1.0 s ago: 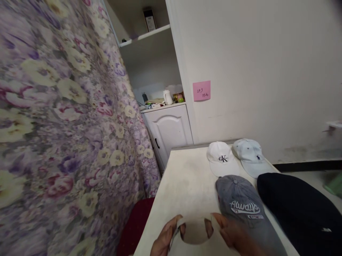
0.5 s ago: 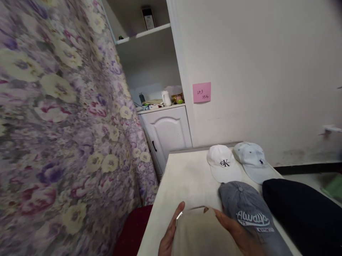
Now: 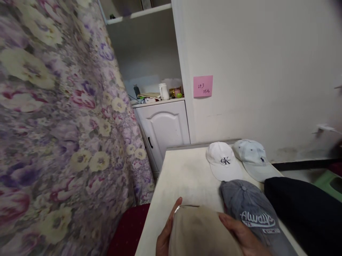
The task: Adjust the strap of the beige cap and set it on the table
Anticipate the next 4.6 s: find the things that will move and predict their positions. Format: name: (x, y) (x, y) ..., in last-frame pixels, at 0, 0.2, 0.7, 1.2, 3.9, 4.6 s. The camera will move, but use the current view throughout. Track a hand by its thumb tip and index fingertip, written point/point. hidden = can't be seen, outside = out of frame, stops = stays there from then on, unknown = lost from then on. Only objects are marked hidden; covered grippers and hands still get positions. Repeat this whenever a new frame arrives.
beige baseball cap: (202, 233) (201, 235) (199, 242) (196, 242) (194, 194) (191, 173)
left hand: (173, 217)/(178, 202) (171, 217)/(176, 201) (171, 222)/(175, 203) (170, 218)/(174, 204) (168, 212)/(173, 209) (179, 214)/(180, 212)
right hand: (218, 219)/(210, 220) (217, 217)/(211, 219) (215, 222)/(209, 231) (211, 217)/(201, 223) unknown

